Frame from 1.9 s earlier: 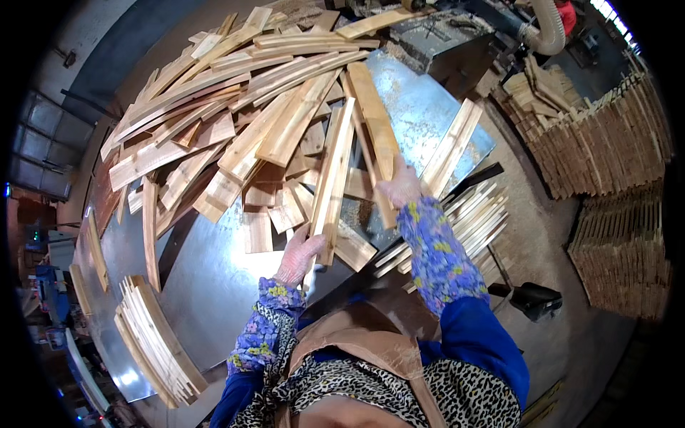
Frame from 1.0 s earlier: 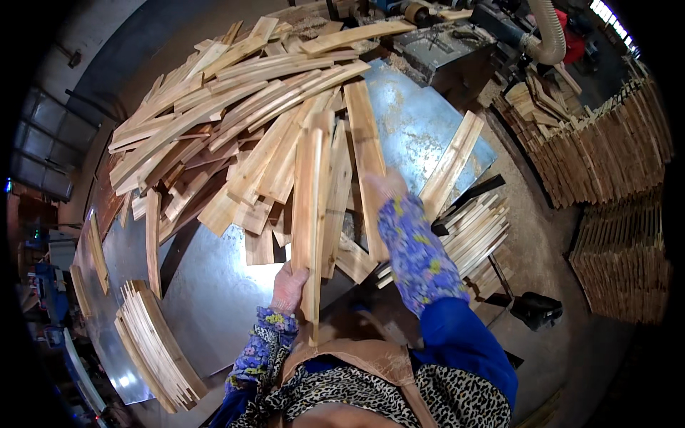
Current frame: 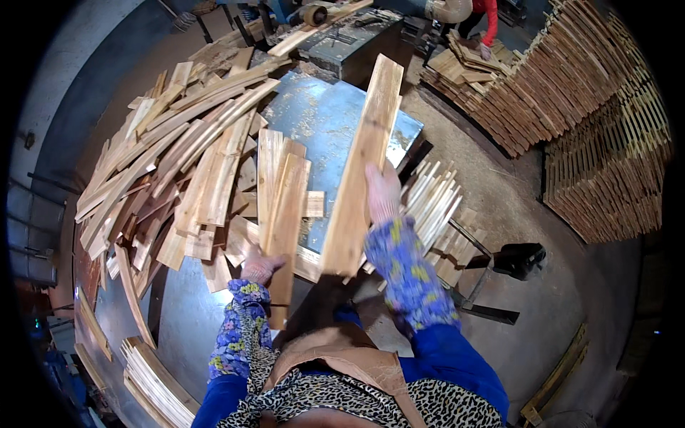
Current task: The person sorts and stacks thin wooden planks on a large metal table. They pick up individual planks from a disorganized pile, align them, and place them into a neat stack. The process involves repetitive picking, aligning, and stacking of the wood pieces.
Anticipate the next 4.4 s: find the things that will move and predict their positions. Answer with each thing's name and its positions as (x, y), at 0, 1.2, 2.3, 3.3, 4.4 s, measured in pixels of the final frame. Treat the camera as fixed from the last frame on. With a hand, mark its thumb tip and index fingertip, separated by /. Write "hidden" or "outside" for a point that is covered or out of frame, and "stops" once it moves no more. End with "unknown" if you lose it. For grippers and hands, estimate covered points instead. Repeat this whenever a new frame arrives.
bunch of narrow wooden planks: (274, 203) (170, 372) (171, 395) (171, 395) hidden
wide tan wooden plank: (364, 166) (136, 330) (150, 360) (133, 301) (198, 327)
pale wooden plank: hidden (157, 292) (167, 353) (172, 380) hidden
left hand: (288, 259)/(268, 248) (210, 399)/(197, 398) (207, 373)/(187, 370) (206, 401)/(193, 396) outside
right hand: (371, 167)/(373, 155) (204, 341)/(191, 325) (194, 351)/(196, 348) (128, 292)/(132, 283) (162, 324)/(177, 308)

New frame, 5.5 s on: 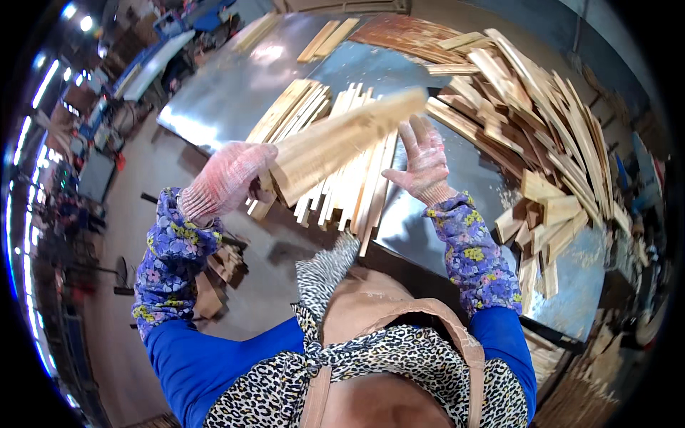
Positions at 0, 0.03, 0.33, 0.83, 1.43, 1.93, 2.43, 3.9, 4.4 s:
light wooden plank: (348, 144) (365, 150) (510, 220) (481, 374) hidden hidden hidden hidden hidden
thin pale wooden plank: hidden hidden hidden hidden (278, 166) (298, 165) (326, 156) hidden hidden
large stack of aligned planks: (348, 171) (348, 171) (348, 171) (348, 171) (348, 171) (348, 171) (359, 162) (352, 165) (340, 154)
small stack of aligned planks: (287, 116) (287, 116) (287, 116) (287, 116) (287, 116) (287, 116) (287, 116) (287, 116) (284, 134)
left hand: (275, 152)/(276, 178) (290, 154)/(288, 182) (462, 153)/(463, 182) (421, 276)/(410, 279) (314, 255)/(294, 246) (280, 219)/(284, 223) (331, 166)/(325, 157) (298, 189)/(303, 183) (264, 143)/(250, 141)
right hand: (388, 171)/(400, 125) (400, 171)/(414, 127) (510, 259)/(522, 244) (490, 372)/(490, 375) (462, 320)/(462, 317) (411, 193)/(413, 195) (388, 157)/(397, 156) (385, 211)/(397, 195) (367, 172)/(381, 171)

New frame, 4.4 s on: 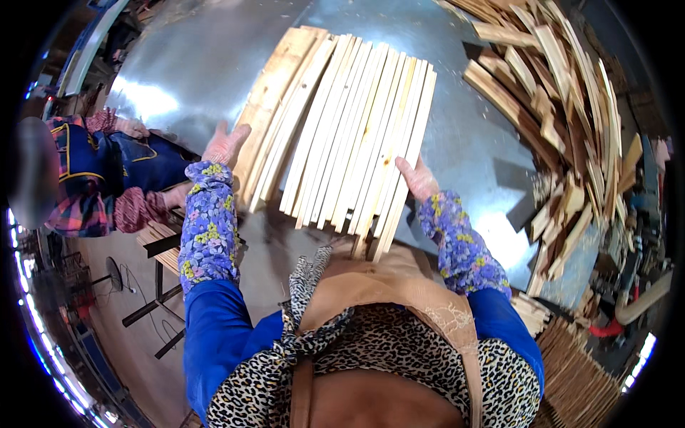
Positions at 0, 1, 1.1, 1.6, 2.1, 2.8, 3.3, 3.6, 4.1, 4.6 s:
large stack of aligned planks: (362, 139) (217, 85) (211, 84) (220, 79) (189, 61) (189, 61) (189, 81) (188, 57) (218, 80) (218, 80)
small stack of aligned planks: (276, 112) (152, 63) (149, 59) (143, 50) (143, 50) (155, 82) (142, 57) (151, 34) stops
knotty pale wooden plank: hidden hidden (198, 81) (205, 64) (191, 52) (168, 80) hidden hidden hidden hidden
tan wooden plank: hidden hidden hidden hidden hidden hidden (484, 6) (484, 6) (484, 6) (486, 34)
bunch of long wooden planks: hidden hidden hidden hidden hidden hidden hidden (583, 53) (581, 35) (560, 52)
left hand: (250, 129)/(228, 122) (173, 106)/(181, 99) (174, 104)/(176, 96) (198, 96)/(189, 84) (175, 55)/(172, 37) (158, 107)/(144, 92) (161, 109)/(147, 90) (234, 115)/(231, 82) (463, 33)/(459, 2) (493, 41)/(476, 35)
right hand: (396, 158)/(406, 147) (271, 37)/(285, 32) (249, 21)/(260, 11) (216, 21)/(228, 19) (173, 25)/(182, 33) (301, 27)/(321, 27) (213, 109)/(247, 97) (313, 88)/(324, 74) (599, 51)/(600, 56) (581, 63)/(585, 76)

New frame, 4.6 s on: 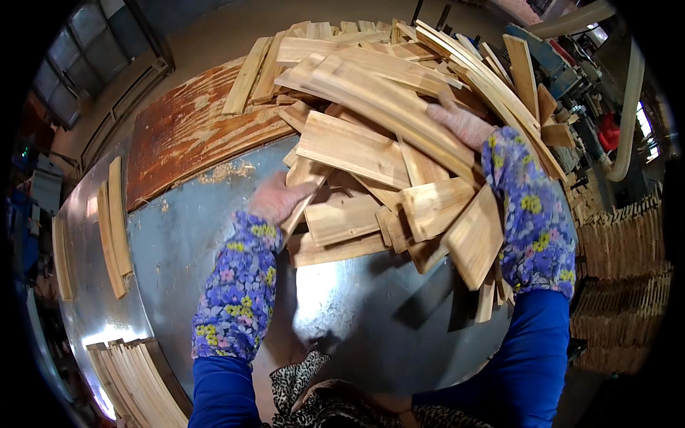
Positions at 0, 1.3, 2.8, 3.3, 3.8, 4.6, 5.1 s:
tan wooden plank: (303, 190) (216, 349) (207, 377) (207, 377) (202, 377) (194, 396) hidden
bunch of long wooden planks: (385, 109) (222, 295) (251, 338) (259, 337) (258, 359) (211, 382) (219, 391)
flat wooden plank: hidden hidden (328, 368) (328, 368) (328, 368) (333, 344) (287, 368)
flat tan wooden plank: hidden hidden (312, 333) (312, 333) (312, 333) (312, 333) (315, 314)
left hand: (314, 190)/(297, 186) (231, 368)/(234, 347) (246, 363)/(219, 347) (251, 369)/(241, 363) (253, 409)/(231, 395) (235, 425)/(215, 416) (301, 383)/(300, 370)
right hand: (419, 108)/(429, 99) (227, 333)/(225, 323) (288, 375)/(287, 363) (266, 370)/(271, 351) (248, 382)/(247, 353) (357, 368)/(351, 341) (350, 338)/(357, 307)

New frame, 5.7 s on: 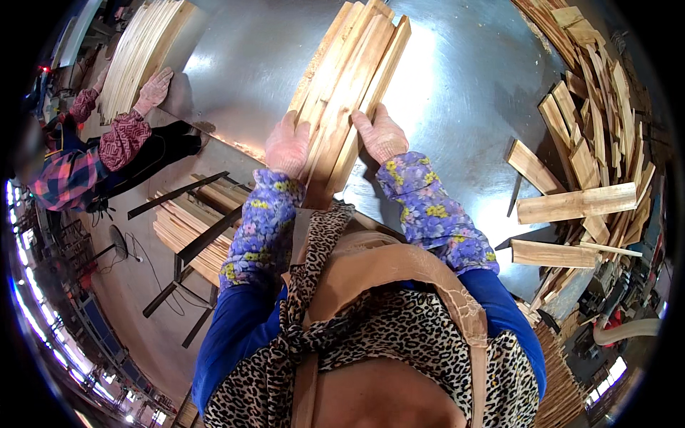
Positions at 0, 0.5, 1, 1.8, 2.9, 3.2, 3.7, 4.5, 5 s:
bunch of long wooden planks: (340, 96) (338, 102) (338, 102) (322, 88) (350, 76) (353, 88) stops
flat wooden plank: (332, 91) (263, 89) (255, 92) (240, 99) (240, 99) (253, 79) (351, 36) hidden hidden
flat tan wooden plank: (372, 102) (397, 107) (366, 98) (347, 111) hidden hidden hidden hidden hidden
streaked wooden plank: (576, 203) (576, 203) (576, 203) (576, 203) (528, 177) (406, 111) hidden hidden hidden
left hand: (309, 123)/(295, 111) (242, 114)/(234, 100) (338, 70)/(370, 49) (317, 102)/(297, 92) (357, 114)/(339, 88) (252, 125)/(220, 111) (337, 119)/(290, 73) (491, 295)/(501, 284) (524, 289)/(537, 283)
right hand: (353, 112)/(384, 110) (392, 119)/(402, 111) (385, 88)/(376, 66) (346, 148)/(364, 133) (509, 181)/(514, 179) (399, 131)/(408, 123) (377, 169)/(392, 137) (488, 330)/(483, 330) (480, 314)/(476, 314)

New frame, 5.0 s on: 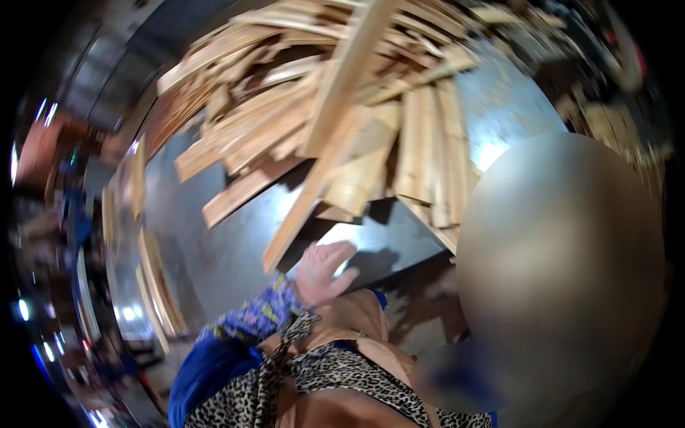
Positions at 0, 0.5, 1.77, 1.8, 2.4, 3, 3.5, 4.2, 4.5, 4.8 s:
long knotty wooden plank: (311, 193) (294, 200) (522, 275) (523, 273) (492, 257) (120, 298) (152, 314) (127, 314) hidden hidden
pair of wooden planks: (241, 134) (224, 148) (219, 248) (218, 252) (182, 274) (174, 283) (168, 290) stops
reddish wooden plank: (248, 190) (248, 190) (248, 190) (248, 190) (248, 190) (248, 190) (248, 190) (246, 208) (246, 229) (202, 260)
left hand: (346, 275)/(344, 251) (265, 172)/(254, 139) (224, 297)/(224, 286) (230, 295)/(229, 287) (201, 306)/(198, 316) (151, 288)/(153, 281) (166, 329)/(166, 329) (197, 256)/(191, 240) (248, 252)/(243, 221) (213, 275)/(205, 273)
right hand: (487, 293)/(490, 295) (288, 243)/(306, 228) (500, 292)/(501, 296) (501, 291)/(502, 295) (480, 181)/(487, 169) (187, 303)/(194, 296) (230, 294)/(238, 288) (282, 210)/(289, 206) (261, 238)/(267, 236) (297, 123)/(335, 98)

